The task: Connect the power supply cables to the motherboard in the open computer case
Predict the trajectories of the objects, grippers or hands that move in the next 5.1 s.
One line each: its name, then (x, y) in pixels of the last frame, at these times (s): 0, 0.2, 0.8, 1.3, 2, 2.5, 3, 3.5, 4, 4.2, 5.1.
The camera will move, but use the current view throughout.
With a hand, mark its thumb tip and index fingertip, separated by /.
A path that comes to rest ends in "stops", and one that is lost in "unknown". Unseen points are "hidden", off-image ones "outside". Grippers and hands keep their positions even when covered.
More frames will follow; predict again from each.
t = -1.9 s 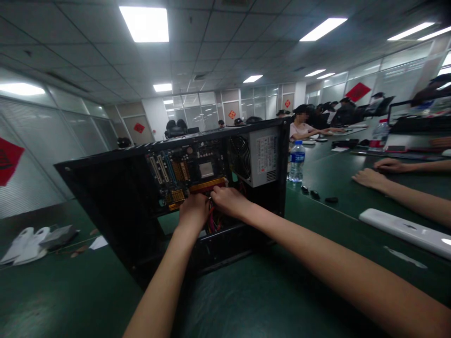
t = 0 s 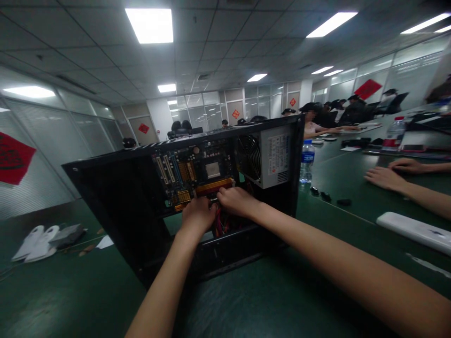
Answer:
multicolored power cable bundle with black connector: (219, 215) (217, 215) (220, 213) (220, 213) (221, 213) (221, 210) (228, 216) (198, 218) (196, 232) (194, 190) (207, 200)
left hand: (214, 204)/(210, 208) (213, 203)/(210, 207) (213, 202)/(211, 208) (214, 202)/(211, 208) (213, 205)/(211, 210) (221, 206)/(215, 209) (224, 216)/(218, 221) (186, 195)/(183, 204) (169, 188)/(155, 207) (178, 187)/(171, 181) (213, 215)/(210, 178)
right hand: (222, 200)/(222, 200) (224, 203)/(221, 199) (228, 198)/(227, 201) (231, 199)/(229, 203) (229, 200)/(228, 202) (228, 195)/(224, 195) (225, 190)/(218, 191) (211, 202)/(212, 206) (206, 244)/(196, 228) (202, 192)/(196, 185) (208, 197)/(204, 200)

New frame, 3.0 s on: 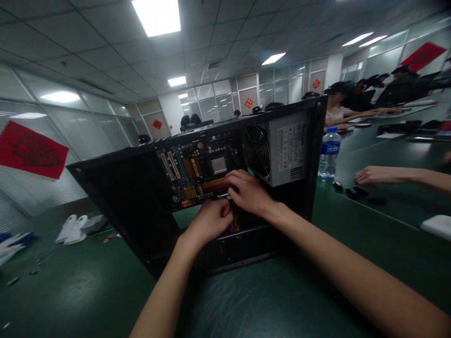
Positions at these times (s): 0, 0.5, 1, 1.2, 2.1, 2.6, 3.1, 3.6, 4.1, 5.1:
multicolored power cable bundle with black connector: (233, 214) (202, 215) (199, 230) (193, 190) (204, 202) (199, 199) (193, 201) (194, 201) (203, 204) (206, 210)
left hand: (229, 213)/(223, 218) (190, 192)/(187, 201) (166, 188)/(153, 207) (174, 187)/(169, 180) (211, 218)/(209, 177) (198, 213)/(192, 172) (192, 211)/(186, 171) (198, 213)/(193, 176) (199, 215)/(197, 179) (199, 222)/(200, 190)
right hand: (231, 187)/(224, 188) (215, 199)/(217, 202) (209, 243)/(200, 226) (201, 192)/(196, 183) (202, 200)/(201, 201) (190, 200)/(198, 201) (180, 200)/(191, 198) (188, 197)/(183, 180) (195, 211)/(178, 179) (201, 214)/(195, 214)

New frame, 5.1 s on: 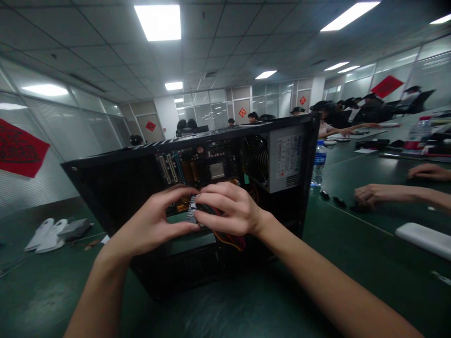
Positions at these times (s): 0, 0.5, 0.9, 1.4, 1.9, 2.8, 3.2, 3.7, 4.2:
multicolored power cable bundle with black connector: (208, 214) (221, 210) (220, 221) stops
left hand: (202, 226)/(201, 194) (207, 204)/(210, 201) (218, 210)/(216, 225) (214, 210)/(215, 220) (217, 209)/(216, 224) (216, 208)/(213, 221) (217, 209)/(215, 221) stops
right hand: (203, 219)/(197, 218) (219, 193)/(214, 192) (223, 207)/(217, 204) (221, 206)/(219, 206) (223, 205)/(220, 204) (222, 204)/(220, 202) (228, 205)/(222, 203) stops

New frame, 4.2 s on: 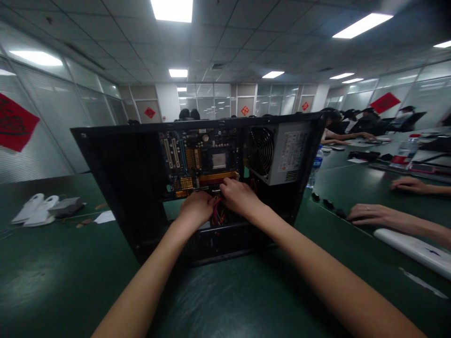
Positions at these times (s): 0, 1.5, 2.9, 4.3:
left hand: (214, 199)/(213, 207) (214, 198)/(214, 204) (215, 191)/(211, 194) (222, 193)/(219, 190)
right hand: (225, 195)/(223, 192) (224, 197)/(223, 190) (232, 193)/(225, 190) (225, 184)/(221, 184)

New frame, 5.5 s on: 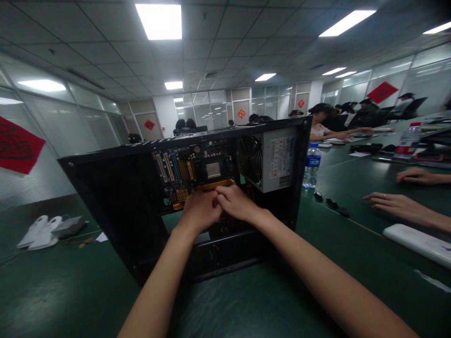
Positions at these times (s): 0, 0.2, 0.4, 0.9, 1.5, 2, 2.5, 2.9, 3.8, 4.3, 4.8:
multicolored power cable bundle with black connector: (220, 214) (222, 219) (221, 219) (214, 208) (222, 204) (222, 201) (223, 198) (223, 203) (223, 199) (212, 203) (219, 213)
left hand: (217, 203)/(219, 206) (220, 222)/(223, 224) (220, 226)/(222, 227) (215, 206)/(218, 209) (223, 191)/(215, 197) (216, 199)/(219, 178) (217, 194)/(216, 173) (223, 211)/(221, 171) (225, 213)/(222, 177) (208, 217)/(208, 188) (209, 203)/(210, 199)
right hand: (219, 195)/(216, 203) (225, 218)/(224, 223) (225, 222)/(224, 225) (215, 186)/(216, 198) (226, 169)/(221, 189) (217, 175)/(217, 173) (217, 174)/(214, 172) (210, 186)/(202, 188) (221, 170)/(203, 168) (216, 206)/(199, 205) (215, 201)/(208, 199)

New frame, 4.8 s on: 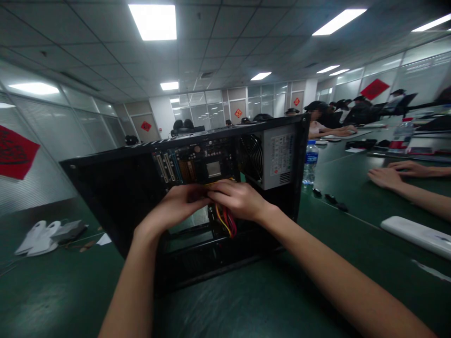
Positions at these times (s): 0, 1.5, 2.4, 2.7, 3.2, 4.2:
left hand: (211, 201)/(212, 198) (213, 206)/(208, 212) (214, 207)/(212, 217) (214, 208)/(212, 217) (215, 203)/(212, 215) (214, 201)/(211, 207)
right hand: (217, 200)/(210, 199) (225, 204)/(223, 200) (223, 205)/(219, 199) (223, 205)/(218, 198) (223, 202)/(218, 198) (229, 198)/(227, 200)

